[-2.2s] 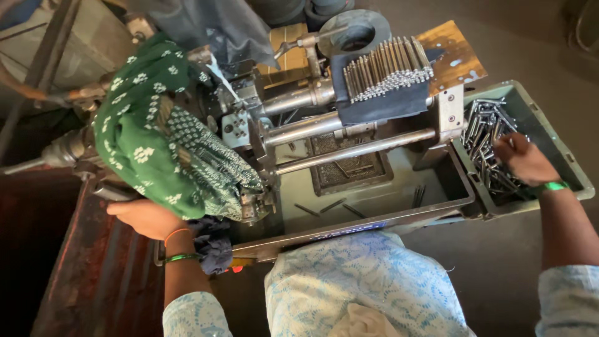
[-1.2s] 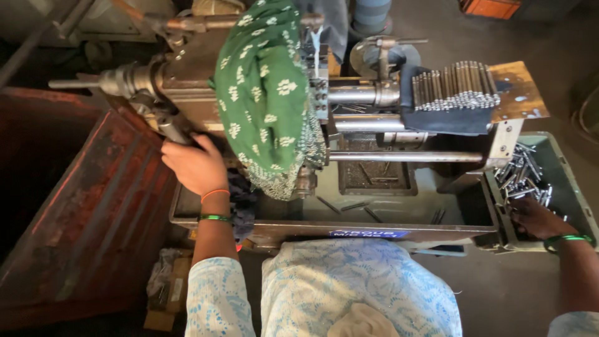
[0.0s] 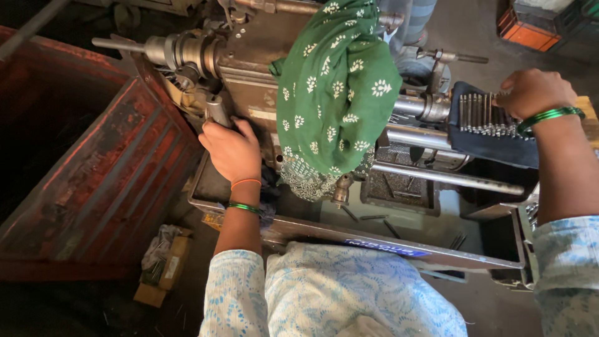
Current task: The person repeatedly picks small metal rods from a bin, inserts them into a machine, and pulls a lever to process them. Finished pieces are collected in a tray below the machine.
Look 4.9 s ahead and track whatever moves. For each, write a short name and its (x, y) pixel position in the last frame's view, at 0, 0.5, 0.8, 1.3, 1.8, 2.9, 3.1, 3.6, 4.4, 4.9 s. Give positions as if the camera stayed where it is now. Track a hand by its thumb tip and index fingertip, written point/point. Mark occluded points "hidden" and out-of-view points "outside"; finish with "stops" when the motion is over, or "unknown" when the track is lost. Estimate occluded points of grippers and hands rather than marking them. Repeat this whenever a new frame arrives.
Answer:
metal machine lever handle: (217, 110) (223, 110) (230, 109) (228, 109) (230, 108) (228, 107) (226, 106) (225, 111) (221, 111) (219, 111)
small steel rod: hidden (440, 86) (392, 105) (416, 90) (406, 80) (396, 81) hidden hidden hidden hidden
left hand: (237, 119)/(220, 127) (243, 119)/(223, 125) (249, 116)/(228, 119) (249, 116)/(227, 121) (251, 118)/(227, 121) (249, 117)/(226, 120) (247, 118)/(225, 120) (245, 122)/(223, 124) stops
right hand: (493, 102)/(501, 89) (453, 83)/(444, 81) (390, 79)/(389, 87) (431, 82)/(429, 79) (429, 77)/(420, 75) (406, 76)/(390, 86) (412, 79)/(390, 81) (425, 86)/(391, 82) (428, 87)/(385, 85) (424, 87)/(385, 84)

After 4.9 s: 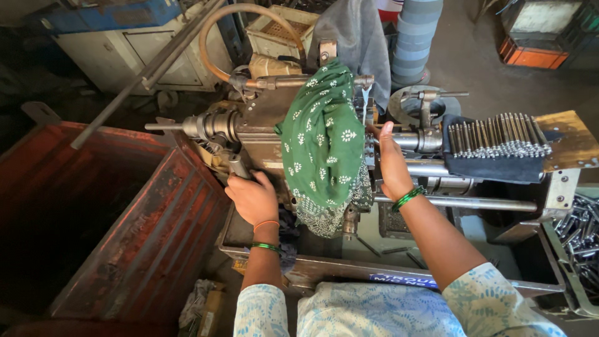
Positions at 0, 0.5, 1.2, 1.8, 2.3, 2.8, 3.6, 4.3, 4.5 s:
metal machine lever handle: (238, 166) (241, 165) (244, 164) (262, 158) (269, 159) (265, 153) hidden hidden hidden
left hand: (255, 172)/(238, 177) (256, 171)/(240, 177) (261, 169)/(246, 176) (281, 161)/(265, 170) (290, 160)/(270, 169) (292, 154)/(269, 160) (314, 150)/(277, 156) (318, 148)/(278, 153) (326, 149)/(285, 151)
right hand: (390, 125)/(365, 127) (394, 124)/(366, 125) (411, 121)/(374, 123) (437, 117)/(394, 117) (464, 123)/(416, 123) (509, 224)/(499, 216) outside outside outside

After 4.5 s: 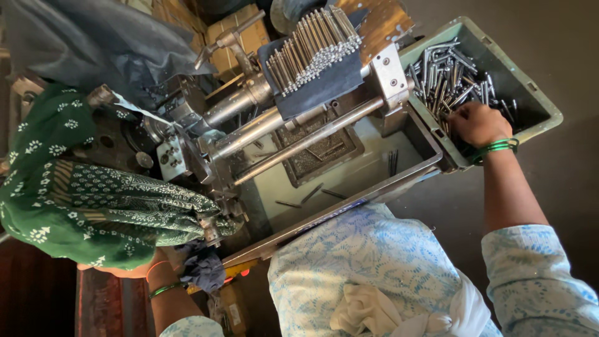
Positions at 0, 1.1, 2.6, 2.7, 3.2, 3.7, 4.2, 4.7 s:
metal machine lever handle: hidden hidden (69, 255) (69, 256) (66, 262) (59, 267) (60, 264) (58, 260)
small bunch of steel rods: hidden hidden hidden hidden hidden (435, 152) (251, 82) (243, 71)
left hand: (103, 219)/(53, 256) (99, 219)/(62, 253) (97, 231)/(85, 259) (92, 235)/(83, 260) (89, 242)/(70, 268) (85, 254)/(73, 273) (81, 252)/(68, 271) (82, 250)/(65, 267)
right hand: (449, 119)/(457, 117) (456, 68)/(451, 75) (431, 108)/(434, 107) (440, 103)/(442, 104) (421, 128)/(417, 131) (425, 155)/(424, 146) (276, 81)/(245, 86) (268, 85)/(249, 101)

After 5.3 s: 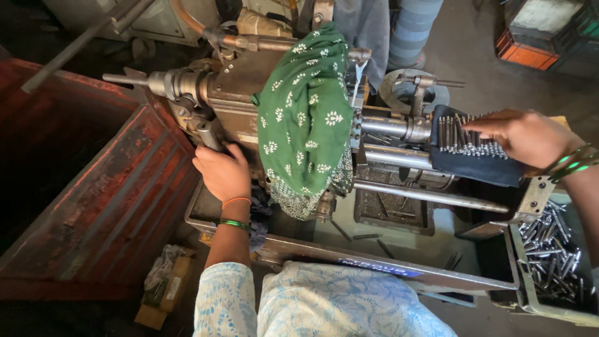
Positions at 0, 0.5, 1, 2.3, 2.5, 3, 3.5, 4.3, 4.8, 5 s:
small steel rod: hidden hidden hidden (377, 109) (384, 110) (364, 105) (360, 101) hidden hidden hidden
right hand: (496, 142)/(465, 124) (452, 158)/(456, 112) (454, 151)/(467, 103) (387, 101)/(389, 108) (394, 102)/(391, 99) (384, 104)/(379, 102) (366, 102)/(354, 108) (384, 118)/(354, 106) (387, 122)/(357, 110) (380, 125)/(360, 111)

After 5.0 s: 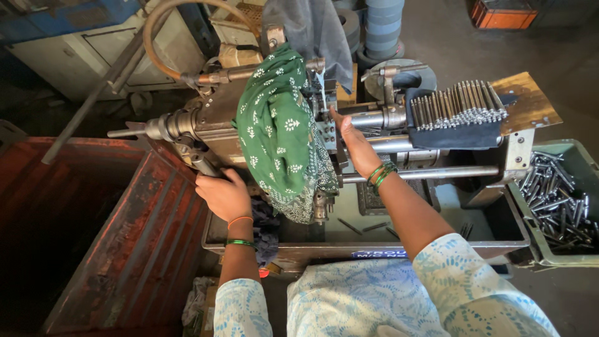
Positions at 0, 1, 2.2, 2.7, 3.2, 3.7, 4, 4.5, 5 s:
metal machine lever handle: (206, 166) (208, 163) (220, 161) (215, 161) (214, 162) (214, 162) (214, 162) (213, 161) (209, 165)
left hand: (226, 169)/(207, 174) (229, 167)/(209, 172) (240, 162)/(223, 171) (237, 163)/(219, 171) (236, 163)/(218, 171) (236, 164)/(219, 172) (236, 164)/(220, 172) (234, 163)/(219, 172) (232, 167)/(209, 174)
right hand: (347, 119)/(332, 111) (355, 115)/(334, 107) (369, 110)/(344, 104) (369, 109)/(340, 104) (368, 108)/(338, 105) (369, 107)/(338, 105) (369, 108)/(338, 104) (369, 109)/(338, 106) (388, 136)/(365, 131)

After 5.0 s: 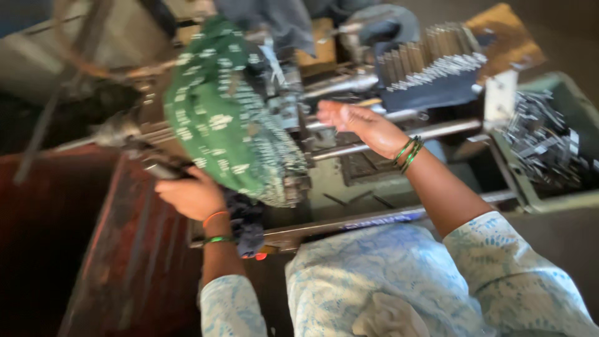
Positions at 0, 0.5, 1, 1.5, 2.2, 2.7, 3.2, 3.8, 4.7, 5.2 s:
metal machine lever handle: (164, 171) (168, 167) (172, 161) (173, 163) (175, 161) (173, 161) hidden hidden hidden (177, 159)
left hand: (191, 168)/(167, 181) (190, 159)/(174, 175) (206, 146)/(185, 170) stops
right hand: (346, 111)/(324, 108) (426, 178)/(424, 178) (445, 157)/(443, 152) (550, 137)/(568, 127) (558, 145)/(569, 135) (588, 116)/(584, 118) (552, 121)/(556, 112) outside (547, 86)/(557, 90) (558, 144)/(547, 147)

